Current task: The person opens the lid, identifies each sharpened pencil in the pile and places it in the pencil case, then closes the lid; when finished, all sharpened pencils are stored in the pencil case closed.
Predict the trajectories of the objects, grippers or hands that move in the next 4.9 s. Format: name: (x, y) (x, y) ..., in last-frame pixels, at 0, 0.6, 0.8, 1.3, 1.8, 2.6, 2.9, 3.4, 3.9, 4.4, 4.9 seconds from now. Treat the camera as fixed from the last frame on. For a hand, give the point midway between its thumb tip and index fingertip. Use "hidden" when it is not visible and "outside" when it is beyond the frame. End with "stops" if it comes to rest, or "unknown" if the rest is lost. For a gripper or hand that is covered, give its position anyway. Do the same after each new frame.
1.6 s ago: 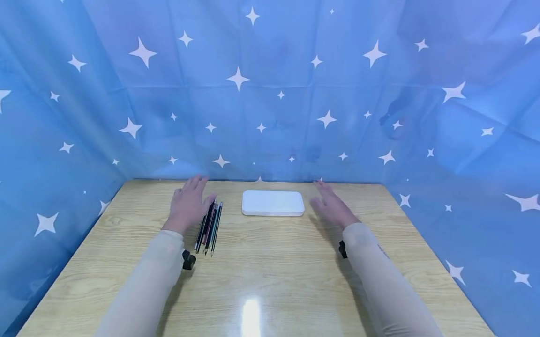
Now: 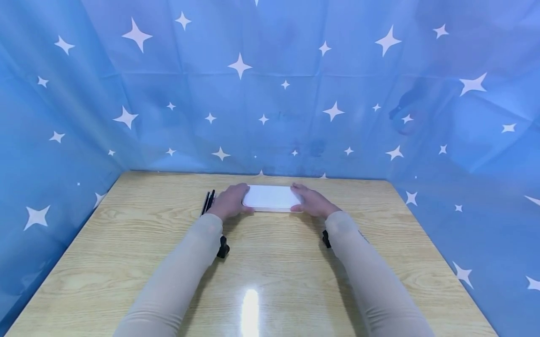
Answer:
right hand: (297, 197) (294, 197) (294, 197) (291, 200) (292, 200) (287, 197) (287, 197) (287, 196) (286, 196) (287, 195) (281, 196)

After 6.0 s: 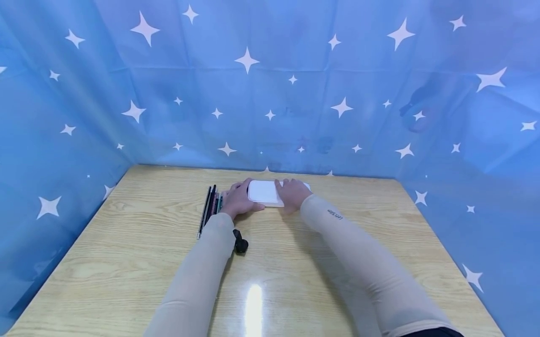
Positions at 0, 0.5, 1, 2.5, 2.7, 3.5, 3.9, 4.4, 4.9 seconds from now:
white hinged pencil case: (275, 194) (275, 193) (275, 193) (278, 191) (279, 189) (278, 182) stops
right hand: (285, 194) (288, 192) (286, 192) (302, 179) (305, 172) (305, 156) (305, 155) (315, 172) (304, 194)

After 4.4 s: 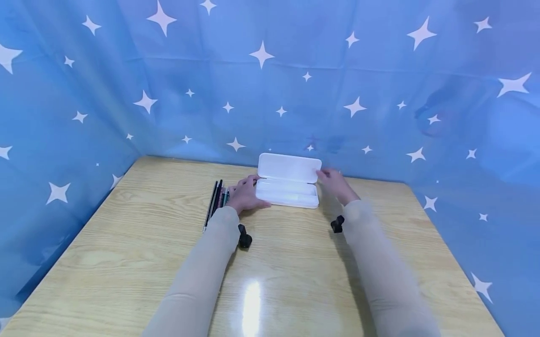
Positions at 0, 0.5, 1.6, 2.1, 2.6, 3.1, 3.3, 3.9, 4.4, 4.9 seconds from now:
black striped pencil: hidden hidden (227, 218) (227, 218) (227, 218) (232, 214) (233, 214) (238, 214) (237, 209) (241, 196)
left hand: (272, 190) (271, 191) (241, 182) (244, 185) (246, 186) (249, 185) (247, 186) (248, 203) (248, 197) (251, 183)
right hand: (325, 172) (312, 193) stops

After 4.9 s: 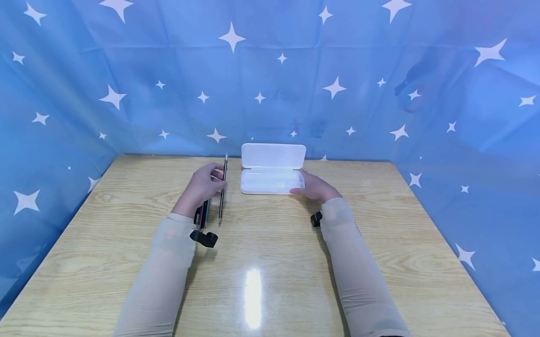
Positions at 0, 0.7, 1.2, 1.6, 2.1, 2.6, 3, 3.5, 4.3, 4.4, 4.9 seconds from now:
black striped pencil: (224, 189) (228, 173) (234, 167) (241, 153) (249, 152) (253, 157) (258, 159) (272, 168) (275, 179) stops
left hand: (233, 175) (235, 161) (242, 155) (249, 142) (258, 144) (263, 149) (271, 154) (284, 168) (286, 177) (285, 177) (276, 174)

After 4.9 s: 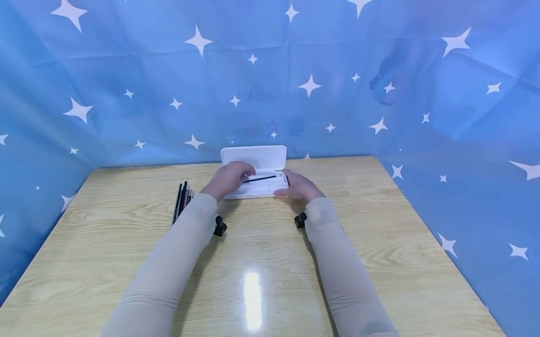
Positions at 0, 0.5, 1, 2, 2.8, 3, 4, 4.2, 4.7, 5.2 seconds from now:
teal pencil: (189, 213) (189, 213) (189, 213) (189, 213) (204, 217) (204, 215) (207, 209) (209, 205) (213, 191) (218, 172)
left hand: (257, 177) (234, 169) (213, 169) (210, 179) (216, 202) (217, 207) (221, 200) (221, 196) (224, 180) (225, 166)

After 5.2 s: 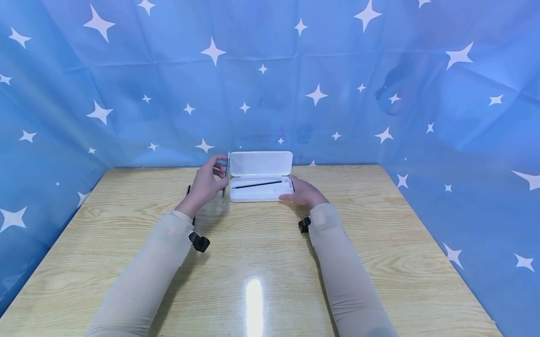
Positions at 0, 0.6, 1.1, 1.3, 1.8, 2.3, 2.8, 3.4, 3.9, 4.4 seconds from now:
teal pencil: (226, 174) (229, 167) (235, 165) (236, 166) (241, 166) (243, 169) (252, 175) (261, 181) (262, 182) (261, 186)
left hand: (233, 168) (235, 159) (241, 159) (242, 160) (248, 160) (251, 164) (262, 174) (267, 182) stops

